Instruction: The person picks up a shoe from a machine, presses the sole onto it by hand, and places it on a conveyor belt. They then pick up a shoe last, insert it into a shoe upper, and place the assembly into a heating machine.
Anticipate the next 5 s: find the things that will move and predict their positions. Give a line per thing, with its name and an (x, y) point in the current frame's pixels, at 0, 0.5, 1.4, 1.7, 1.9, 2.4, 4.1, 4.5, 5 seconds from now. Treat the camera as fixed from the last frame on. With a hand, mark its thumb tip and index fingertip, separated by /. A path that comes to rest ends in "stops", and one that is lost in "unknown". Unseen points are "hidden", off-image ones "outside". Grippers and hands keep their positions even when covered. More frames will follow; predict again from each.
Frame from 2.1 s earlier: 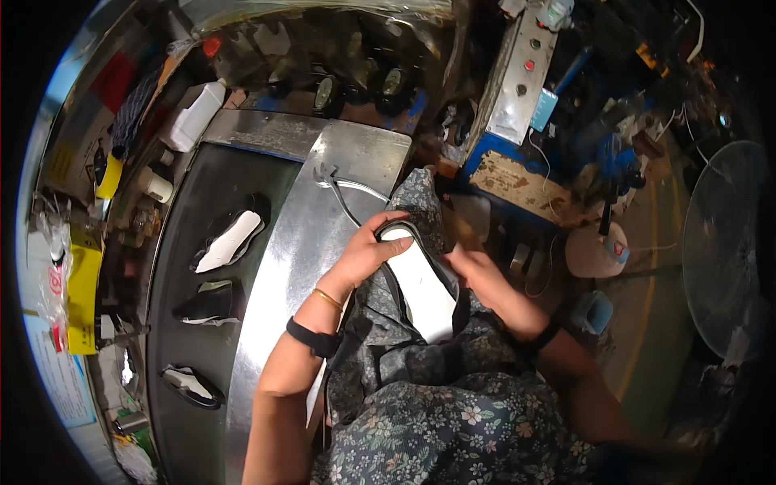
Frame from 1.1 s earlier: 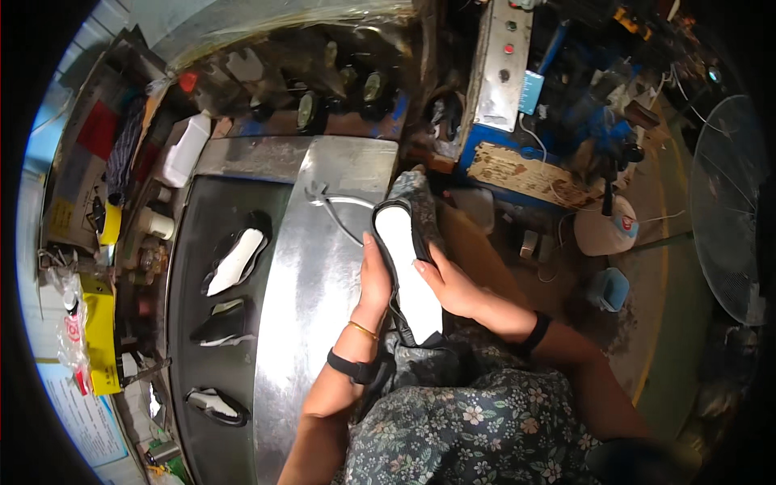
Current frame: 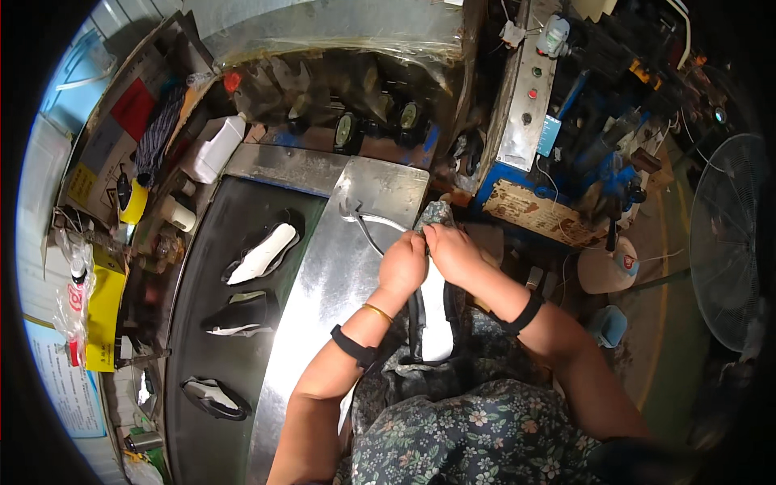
black shoe on a last with white insole: (432, 297) (388, 297) (667, 116) (662, 120) (663, 112) (648, 86) (653, 130) stops
left hand: (417, 236)/(418, 242) (340, 262)/(351, 255) (435, 307)/(433, 299) (435, 307)/(436, 300) (432, 301)/(430, 298) (388, 273)/(392, 276) (406, 332)/(416, 316) (417, 331)/(417, 325) (378, 325)/(388, 314)
right hand: (425, 229)/(429, 237) (413, 352)/(405, 290) (648, 133)/(652, 110) (640, 141)/(648, 118) (639, 145)/(653, 122) (615, 104)/(615, 89) (426, 330)/(434, 328) (435, 343)/(436, 335) (458, 352)/(453, 345)

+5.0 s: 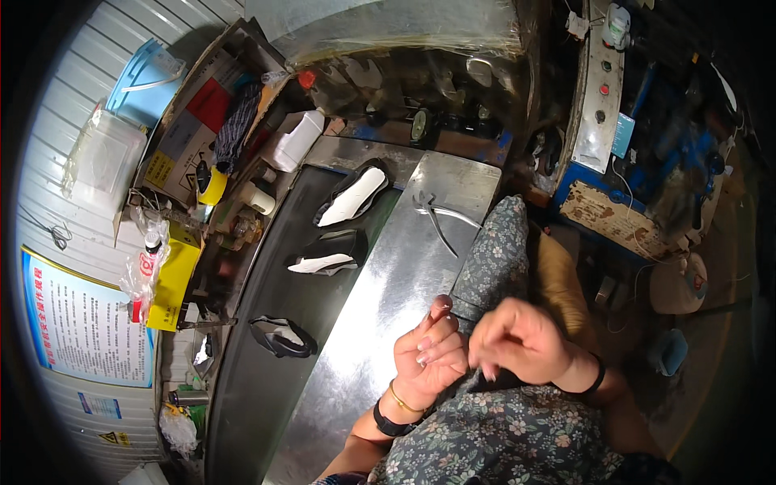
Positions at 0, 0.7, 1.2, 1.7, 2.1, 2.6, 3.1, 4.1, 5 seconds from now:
black shoe on a last with white insole: (720, 95) (720, 95) (720, 95) (720, 95) (720, 95) (720, 95) (720, 95) (720, 95) (658, 159)
left hand: (424, 314)/(434, 304) (437, 319)/(432, 320) (425, 322)/(423, 325) (444, 317)/(448, 310) (442, 312)/(450, 303) (447, 313)/(450, 304) (431, 310)/(438, 303) (444, 303)/(438, 271) (500, 263)/(528, 263)
right hand: (489, 350)/(487, 342) (484, 322)/(485, 319) (493, 354)/(506, 366) (457, 352)/(454, 340) (468, 360)/(480, 358) (453, 340)/(456, 331) (458, 341)/(455, 329) (503, 309)/(510, 304) (635, 252)/(678, 205)

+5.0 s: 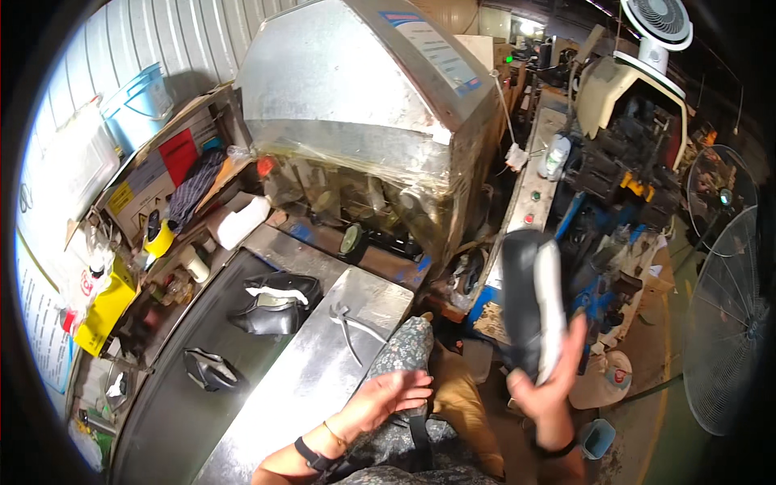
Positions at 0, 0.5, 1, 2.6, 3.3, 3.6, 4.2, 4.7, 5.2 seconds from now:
black shoe on a last with white insole: (533, 306) (334, 334) (326, 207) (329, 222) stops
black shoe on a last with white insole: (283, 290) (283, 290) (283, 290) (404, 402) (401, 397) (405, 399) (408, 401) (383, 390) (395, 392)
left hand: (394, 377)/(422, 377) (304, 341)/(316, 322) (321, 238)/(315, 215) (393, 385)/(397, 359) (396, 377)/(383, 341) (395, 368)/(391, 342) (396, 380)/(392, 349) (378, 355)/(367, 360) (374, 372)/(376, 360)
right hand: (522, 371)/(565, 333) (406, 381)/(397, 366) (438, 413)/(442, 401) (401, 367)/(407, 354) (401, 374)/(403, 351) (428, 398)/(425, 398) (417, 391)/(408, 397) (383, 396)/(408, 379) (402, 403)/(418, 382)

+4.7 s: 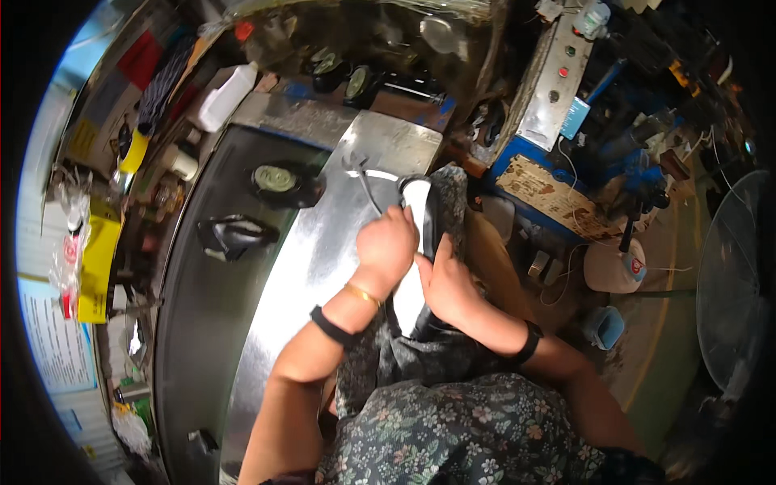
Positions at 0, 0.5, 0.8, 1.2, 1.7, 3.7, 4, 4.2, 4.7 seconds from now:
black shoe on a last with white insole: (415, 255) (430, 259) (430, 273) (429, 271) (419, 278) (695, 124) (689, 107) (677, 89) (687, 135)
left hand: (411, 211)/(397, 219) (408, 233)/(406, 218) (418, 179)/(440, 196) (416, 188)/(429, 198) (393, 204)/(420, 211) unknown
right hand: (421, 263)/(447, 239) (442, 270)/(458, 242) (466, 198)/(446, 209) (427, 185)/(419, 191) (437, 201)/(408, 197) (664, 147)/(683, 125) (671, 130)/(682, 108) (674, 118)/(681, 94) (516, 238)/(516, 228)

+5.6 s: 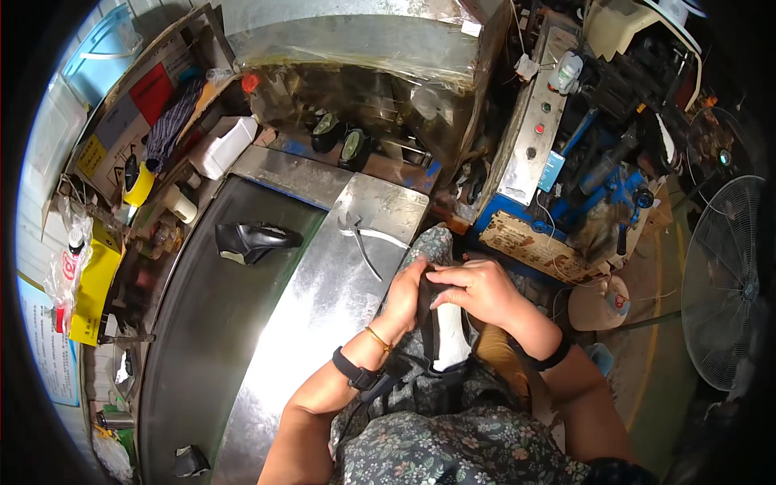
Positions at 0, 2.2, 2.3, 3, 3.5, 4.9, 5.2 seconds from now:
black shoe on a last with white insole: (661, 143) (661, 143) (661, 143) (661, 143) (661, 159) (332, 125) (332, 125)
black shoe on a last with white insole: (446, 323) (425, 309) (425, 309) (411, 302) (323, 290) (322, 285) (540, 193)
left hand: (419, 256)/(435, 262) (396, 255)/(405, 272) (400, 246)/(412, 267) (404, 339)/(400, 313) (376, 354)/(371, 323) (303, 271)/(300, 266) (404, 313)/(392, 271)
right hand: (437, 300)/(435, 277) (455, 265)/(448, 271) (455, 254)/(444, 265) (426, 216)/(416, 224) (639, 183)/(658, 164) (351, 282)/(353, 249) (546, 239)/(549, 198)

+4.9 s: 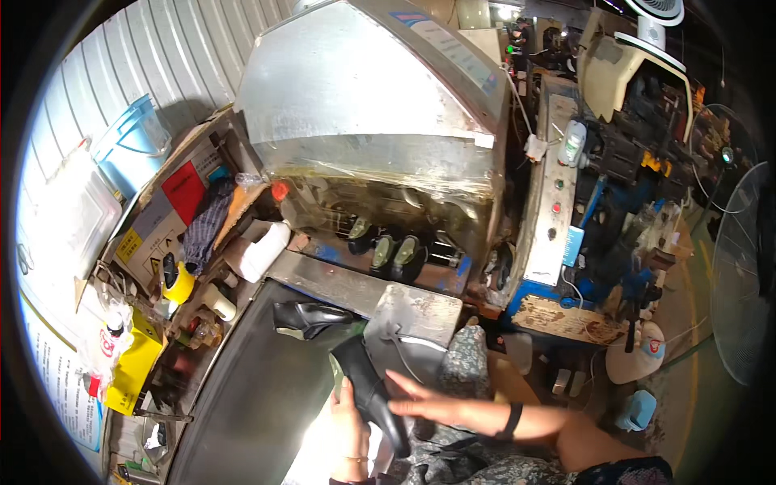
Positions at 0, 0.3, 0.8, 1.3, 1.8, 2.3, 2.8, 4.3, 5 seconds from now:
black shoe on a last with white insole: (369, 392) (568, 297) (674, 214) (669, 206) (655, 185) (662, 199) stops
black shoe on a last with white insole: (312, 319) (312, 319) (312, 319) (312, 319) (307, 310) (435, 382) (489, 414) (481, 404) (462, 403)
left hand: (349, 380)/(345, 373) (446, 412)/(433, 377) (428, 415)/(424, 400) (420, 393)/(413, 382) (339, 307)/(326, 321) (420, 441)/(411, 415) (459, 355)/(469, 351) (465, 383)/(455, 365) (443, 409)/(427, 396)
right hand: (395, 388)/(395, 356) (570, 330)/(571, 290) (661, 236)/(666, 208) (649, 239)/(660, 209) (656, 203)/(660, 181) (459, 334)/(455, 314) (473, 370)/(472, 358) (484, 420)/(488, 405) (461, 404)/(475, 378)

